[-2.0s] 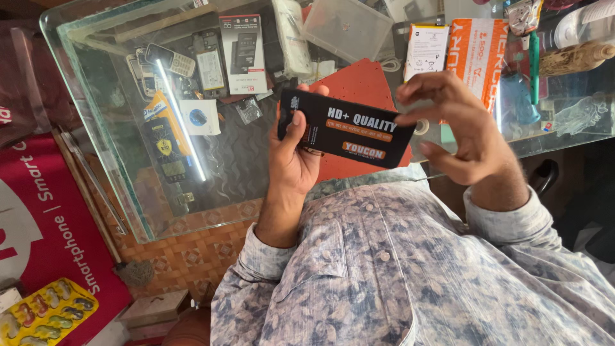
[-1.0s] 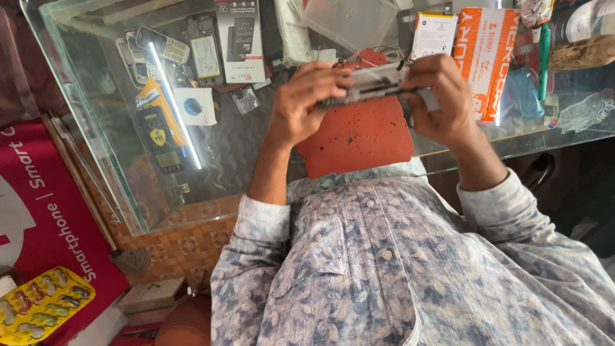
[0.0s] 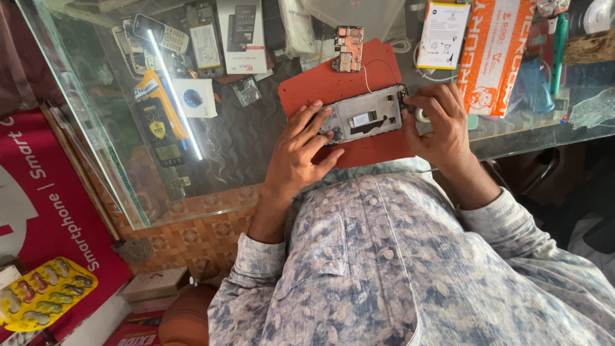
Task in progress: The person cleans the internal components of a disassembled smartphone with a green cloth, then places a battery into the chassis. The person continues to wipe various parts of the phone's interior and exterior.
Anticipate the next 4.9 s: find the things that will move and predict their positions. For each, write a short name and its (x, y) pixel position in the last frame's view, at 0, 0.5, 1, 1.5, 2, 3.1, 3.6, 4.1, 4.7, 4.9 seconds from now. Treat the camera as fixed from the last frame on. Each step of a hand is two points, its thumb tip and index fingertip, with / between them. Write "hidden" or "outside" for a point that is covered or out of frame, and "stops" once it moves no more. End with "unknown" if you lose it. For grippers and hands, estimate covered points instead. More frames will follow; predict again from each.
smartphone chassis with display: (361, 116) (376, 124) (376, 124) (370, 111) (358, 117) stops
phone circuit board: (348, 49) (358, 56) (354, 57) (332, 109) (330, 109) (340, 95) stops
green cloth: hidden outside outside outside hidden hidden hidden outside (362, 156) (361, 152)
left hand: (341, 151)/(328, 141) (343, 145)/(336, 139) (342, 145)/(337, 137) (334, 130)/(330, 112) (331, 125)/(331, 123) (334, 138)/(314, 113) (339, 123)/(318, 89) (298, 134)/(296, 123) (358, 167)/(347, 135) (355, 161)/(336, 127)
right hand: (410, 112)/(409, 100) (361, 78)/(368, 35) (357, 59)/(363, 44) (346, 129)/(336, 120) (356, 105)/(353, 87) (366, 101)/(369, 97) unknown

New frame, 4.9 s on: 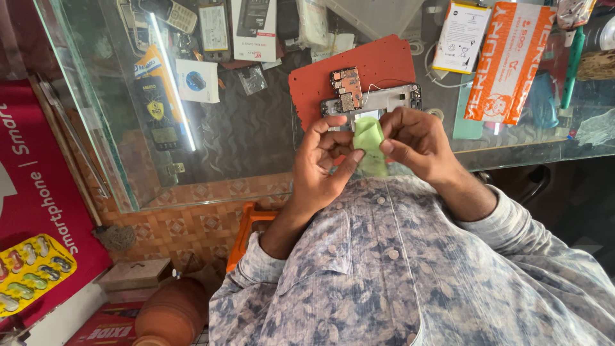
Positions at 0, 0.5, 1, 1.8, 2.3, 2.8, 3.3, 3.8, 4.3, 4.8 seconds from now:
green cloth: (370, 145) (382, 150) (373, 160) (379, 157) (377, 148) (389, 155) (376, 149) (367, 89) (374, 84) (378, 69)
left hand: (360, 155)/(345, 119) (363, 153)/(362, 142) (363, 151)/(364, 147) (365, 148)/(364, 136) (359, 144)/(361, 137) (351, 144)/(362, 144) (346, 153)/(350, 147) (349, 108)/(329, 88) (351, 105)/(323, 76) (363, 104)/(333, 63)
right hand: (380, 148)/(380, 135) (381, 157)/(386, 140) (380, 145)/(378, 136) (379, 150)/(379, 136) (372, 144)/(371, 124) (373, 157)/(364, 147) (359, 157)/(359, 147) (354, 95)/(355, 80) (361, 88)/(365, 74) (363, 78)/(366, 69)

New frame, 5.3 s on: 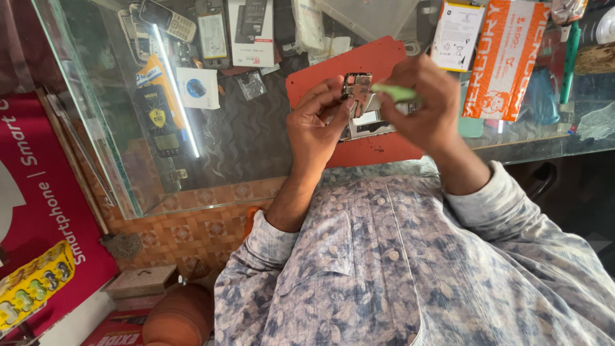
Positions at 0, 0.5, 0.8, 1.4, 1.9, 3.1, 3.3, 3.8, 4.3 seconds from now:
green cloth: (396, 92) (378, 108) stops
left hand: (350, 103)/(342, 84) (358, 107)/(357, 87) (354, 107)/(356, 93) stops
right hand: (381, 89)/(386, 80) (364, 105)/(367, 94) stops

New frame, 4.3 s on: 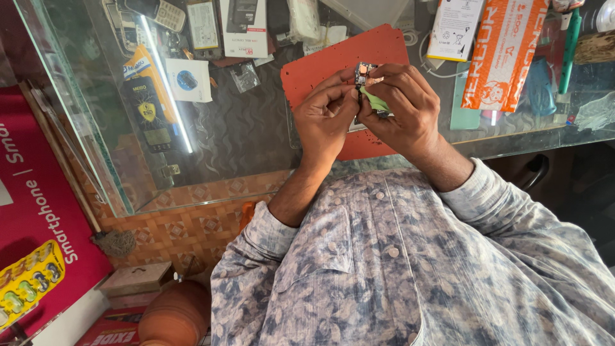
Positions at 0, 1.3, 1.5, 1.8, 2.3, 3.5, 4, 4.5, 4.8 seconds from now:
phone circuit board: (364, 81) (364, 80) (365, 80) (365, 80) (364, 80) (365, 81) (347, 91) (345, 97) (331, 107)
green cloth: (375, 100) (374, 101) (374, 101) (374, 101) (374, 101) (375, 100) (411, 73) (380, 77) (348, 80)
left hand: (354, 94)/(357, 86) (355, 95)/(358, 87) (355, 94)/(357, 87) (355, 94)/(357, 87) (354, 94)/(357, 86) (354, 94)/(357, 86) (334, 98)/(335, 92) (297, 117)/(303, 120) (327, 134)/(305, 102)
right hand: (364, 95)/(369, 85) (364, 96)/(369, 87) (364, 96)/(369, 86) (364, 96)/(369, 86) (363, 96)/(368, 86) (363, 96)/(370, 85) (404, 89)/(395, 77) (362, 85)/(364, 76) (337, 89)/(339, 80)

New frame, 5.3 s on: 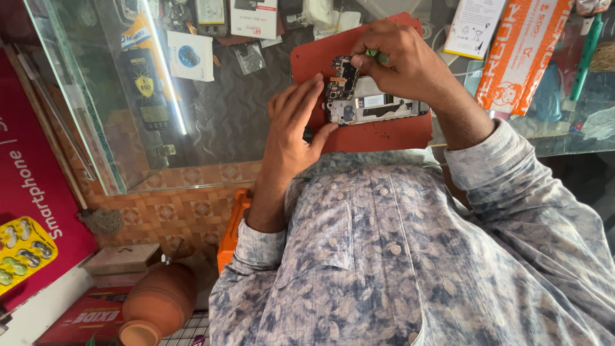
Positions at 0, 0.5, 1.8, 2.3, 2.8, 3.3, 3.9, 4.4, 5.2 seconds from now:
phone circuit board: (342, 79) (340, 100) (340, 101) (342, 101) (340, 98) (341, 99) (341, 101) (337, 98) (334, 98)
green cloth: (378, 57) (365, 70) hidden (354, 74) (365, 61) (375, 71) (409, 82) (437, 92) hidden
left hand: (336, 127)/(319, 81) (334, 130)/(322, 88) (326, 125)/(340, 111) (324, 126)/(341, 116) (346, 123)/(335, 111) (353, 121)/(339, 103) (352, 123)/(339, 104) (354, 120)/(354, 88) (355, 119)/(349, 83)
right hand: (353, 63)/(357, 58) (349, 82)/(349, 72) (344, 103)/(341, 80) (344, 103)/(346, 75) (349, 76)/(353, 64) (362, 88)/(367, 79) (361, 80)/(369, 72) (428, 80)/(427, 77) (390, 97)/(384, 80)

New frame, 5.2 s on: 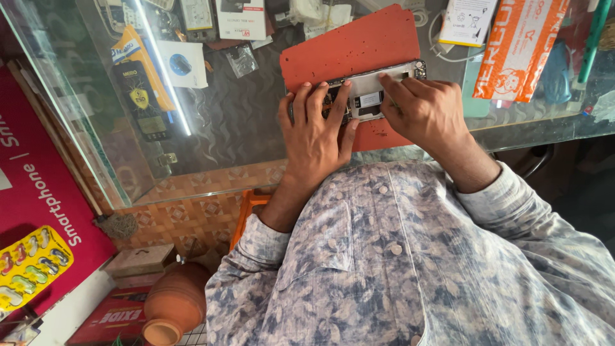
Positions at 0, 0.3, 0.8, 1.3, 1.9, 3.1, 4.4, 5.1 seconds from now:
green cloth: hidden hidden (401, 97) (381, 112) (395, 99) hidden (365, 107) (393, 107)
right hand: (390, 94)/(383, 77) (386, 93)/(382, 75) (398, 85)/(394, 61) (379, 100)/(373, 78) (392, 90)/(392, 67) (359, 104)/(359, 76) (358, 111)/(353, 75) (385, 105)/(387, 68)

